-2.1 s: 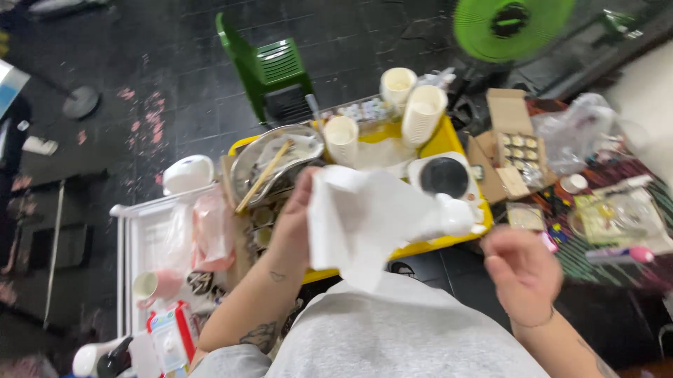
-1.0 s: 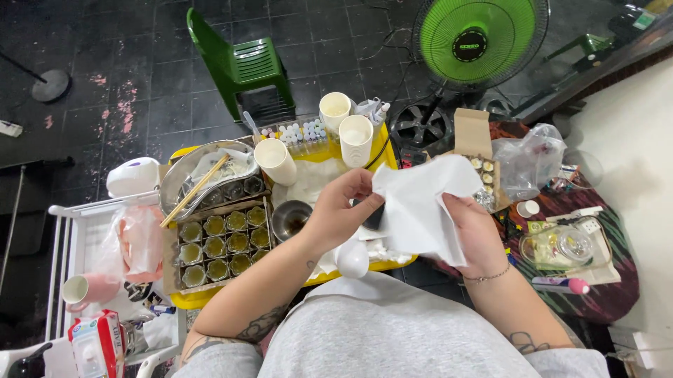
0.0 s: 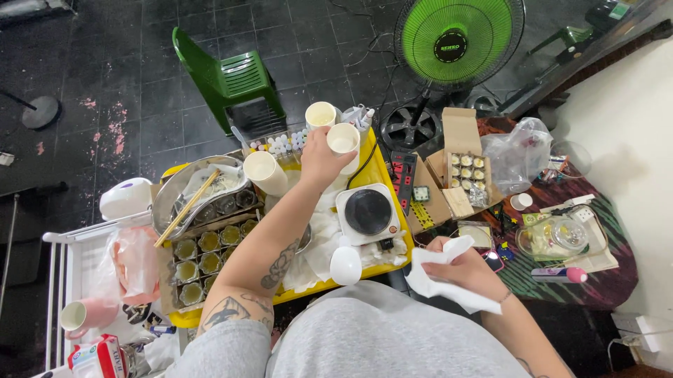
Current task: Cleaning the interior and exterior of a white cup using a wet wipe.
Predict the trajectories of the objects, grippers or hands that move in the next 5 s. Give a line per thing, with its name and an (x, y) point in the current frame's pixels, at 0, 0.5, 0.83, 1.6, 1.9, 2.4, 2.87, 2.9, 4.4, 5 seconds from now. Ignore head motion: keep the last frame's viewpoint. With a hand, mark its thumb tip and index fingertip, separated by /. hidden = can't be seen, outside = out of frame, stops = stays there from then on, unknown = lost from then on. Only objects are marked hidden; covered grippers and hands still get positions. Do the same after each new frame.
white wet wipe: (442, 275) (434, 266) (433, 265) (427, 264) (427, 264) (420, 282) (361, 301) (358, 301) (363, 292) (398, 229)
white paper cup: (343, 140) (341, 135) (341, 133) (343, 137) (342, 136) (320, 139) (318, 211) (319, 212) (325, 211) (320, 290)
left hand: (354, 154)/(329, 129) (353, 149)/(329, 128) (352, 147)/(328, 128) (348, 153)/(345, 153) (350, 155)/(342, 155) (345, 153)/(329, 157) (328, 226)/(309, 189) (329, 227)/(311, 191) (335, 228)/(312, 188) (338, 323)/(297, 240)
right hand: (423, 270)/(433, 264) (421, 259)/(423, 257) (421, 257)/(418, 252) (416, 257)/(412, 252) (418, 257)/(414, 252) (406, 277)/(424, 270) (369, 266)/(357, 232) (367, 266)/(356, 232) (366, 254)/(354, 227) (390, 209)/(410, 202)

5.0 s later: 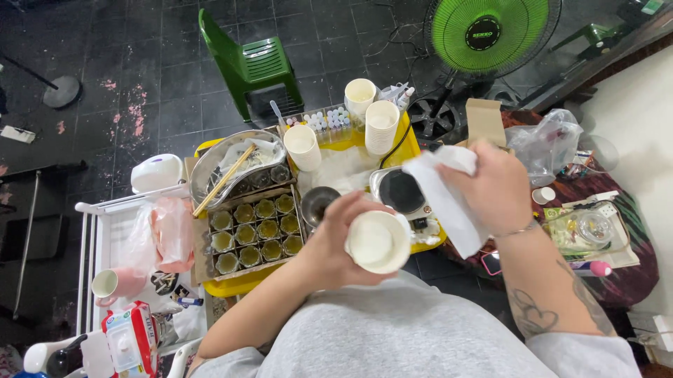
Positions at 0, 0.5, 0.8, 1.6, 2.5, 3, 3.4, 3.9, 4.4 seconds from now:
white wet wipe: (446, 194) (384, 209) (344, 233) (360, 269) (354, 226) (404, 225) (408, 215) (428, 239) (441, 227)
white paper cup: (377, 242) (361, 247) (347, 247) (312, 245) (326, 231) (369, 240) (384, 242) (400, 242) (409, 241)
left hand: (390, 277)/(359, 190) (373, 282)/(338, 194) (352, 275)/(307, 195) (332, 277)/(309, 230) (315, 220)/(332, 209) (361, 224)/(370, 216) (378, 232)/(384, 216) (388, 226)/(396, 217) (400, 223)/(410, 216)
right hand: (438, 174)/(459, 168) (373, 212)/(389, 199) (352, 269)/(340, 246) (354, 283)/(334, 249) (343, 318)/(331, 239) (387, 304)/(381, 256) (430, 316)/(418, 255) (423, 305)/(418, 259) (433, 320)/(426, 258)

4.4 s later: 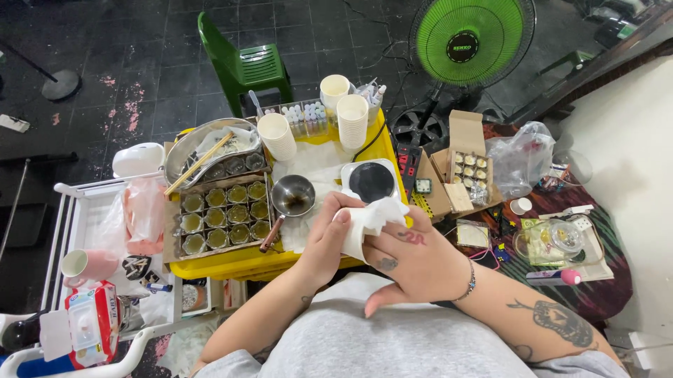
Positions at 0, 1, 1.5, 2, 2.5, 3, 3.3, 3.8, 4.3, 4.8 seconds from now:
white wet wipe: (381, 217) (357, 225) (321, 211) (327, 224) (321, 214) (340, 213) (352, 210) (346, 224) (346, 215) (385, 209)
white paper cup: (353, 232) (332, 237) (293, 222) (307, 227) (305, 212) (303, 224) (304, 222) (326, 220) (317, 216) (316, 218)
left hand: (344, 213)/(358, 208) (323, 218)/(336, 215) (290, 222)/(288, 196) (301, 202)/(314, 207) (325, 239)/(299, 226) (296, 224)/(315, 199) (310, 250)/(307, 200) (320, 241)/(327, 236) (317, 242)/(309, 201) (287, 231)/(306, 194)
right hand: (365, 308)/(365, 247) (345, 309)/(345, 261) (342, 246)/(298, 211) (307, 281)/(308, 241) (359, 226)/(315, 205) (327, 257)/(321, 243) (324, 253)/(319, 226) (341, 252)/(330, 222) (333, 250)/(326, 234) (388, 216)/(404, 185)

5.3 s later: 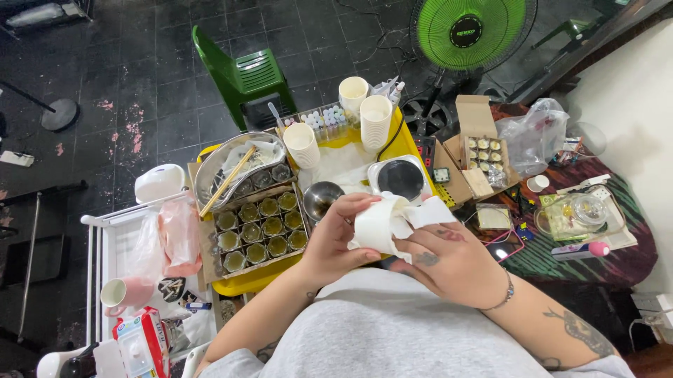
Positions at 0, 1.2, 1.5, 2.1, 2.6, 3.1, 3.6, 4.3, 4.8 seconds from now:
white wet wipe: (421, 216) (418, 195) (384, 215) (390, 209) (370, 230) (379, 219) (406, 227) (478, 193) (483, 222)
white paper cup: (380, 226) (397, 232) (387, 226) (399, 242) (397, 243) (395, 243) (346, 186) (297, 128) (295, 139)
left hand: (377, 259)/(369, 204) (390, 265)/(392, 246) (389, 265)/(383, 223) (381, 264)/(388, 261) (385, 276)/(386, 247) (373, 263)/(381, 250) (377, 240)/(383, 211) (319, 148)/(303, 149) (316, 138)/(299, 145)
right hand: (398, 275)/(398, 243) (399, 269)/(397, 216) (393, 258)/(400, 214) (409, 276)/(390, 216) (391, 275)/(388, 232) (406, 263)/(392, 202) (402, 255)/(393, 233) (501, 199)/(488, 184) (515, 211)/(499, 199)

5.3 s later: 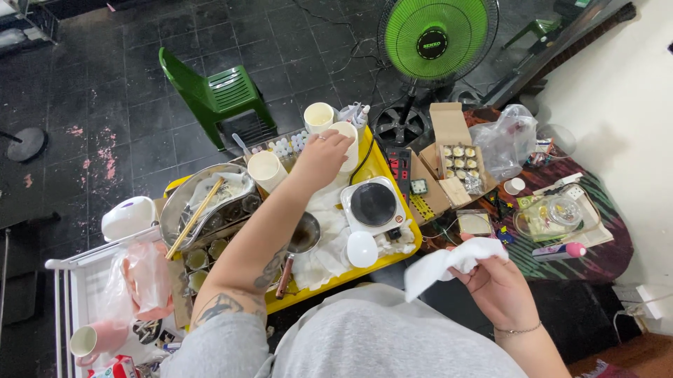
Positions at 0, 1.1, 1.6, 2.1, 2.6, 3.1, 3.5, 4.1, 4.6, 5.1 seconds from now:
white wet wipe: (454, 262) (470, 262) (375, 261) (378, 291) (396, 270) (379, 298) (388, 231) (364, 322) (365, 274) (371, 281)
white paper cup: (343, 135) (344, 190) (357, 221) (370, 253) (384, 287) (392, 283) (398, 280) (348, 283) (333, 290) (342, 287)
left hand: (341, 158)/(350, 140) (343, 208)/(333, 200) (383, 312)/(387, 309) (393, 327)/(397, 305) (375, 305)/(388, 313) (377, 328)/(373, 294) (370, 296)/(380, 307) (372, 303)/(351, 265) (355, 323)/(334, 266) (364, 317)/(347, 280)
right hand: (481, 252)/(465, 236) (493, 247)/(488, 230) (396, 252)/(373, 238) (393, 292)/(393, 262) (413, 268)/(387, 246) (388, 302)/(384, 274) (417, 241)/(385, 236) (386, 302)/(376, 288) (352, 336)/(351, 309) (384, 350)/(346, 284)

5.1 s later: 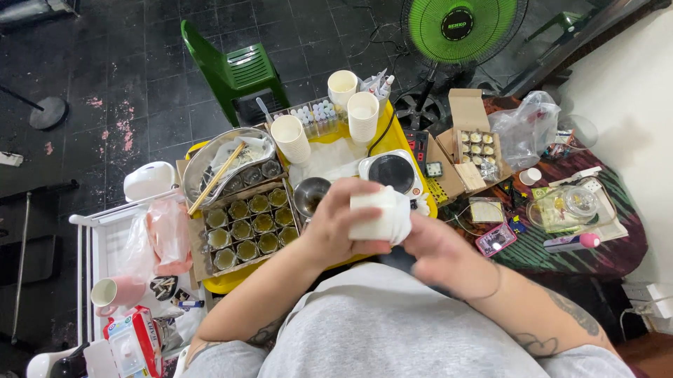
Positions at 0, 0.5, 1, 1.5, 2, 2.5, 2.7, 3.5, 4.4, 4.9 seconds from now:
white wet wipe: (397, 215) (382, 215) (389, 215) (386, 209) (386, 208) (459, 201) (466, 208) (460, 212) (474, 173) (432, 136)
white paper cup: (371, 216) (362, 214) (363, 218) (371, 226) (376, 226) (303, 148) (287, 117) (289, 130) stops
white paper cup: (363, 107) (363, 107) (363, 107) (363, 107) (363, 107) (363, 107) (363, 107) (363, 107) (366, 93) (401, 120)
left hand: (389, 249)/(377, 209) (367, 202)/(374, 194) (337, 258)/(354, 186) (377, 262)/(371, 218) (373, 250)/(376, 209) (317, 167)/(272, 130) (303, 135)/(277, 114) (355, 126)/(364, 107) (378, 122)/(366, 117) (412, 144)/(406, 137)
right hand: (409, 274)/(372, 221) (368, 283)/(362, 229) (376, 247)/(365, 230) (379, 243)/(365, 235) (386, 245)/(373, 237) (465, 207)/(456, 188) (476, 212)/(469, 194) (471, 211)/(465, 196) (488, 170)/(474, 163) (434, 158)/(428, 142)

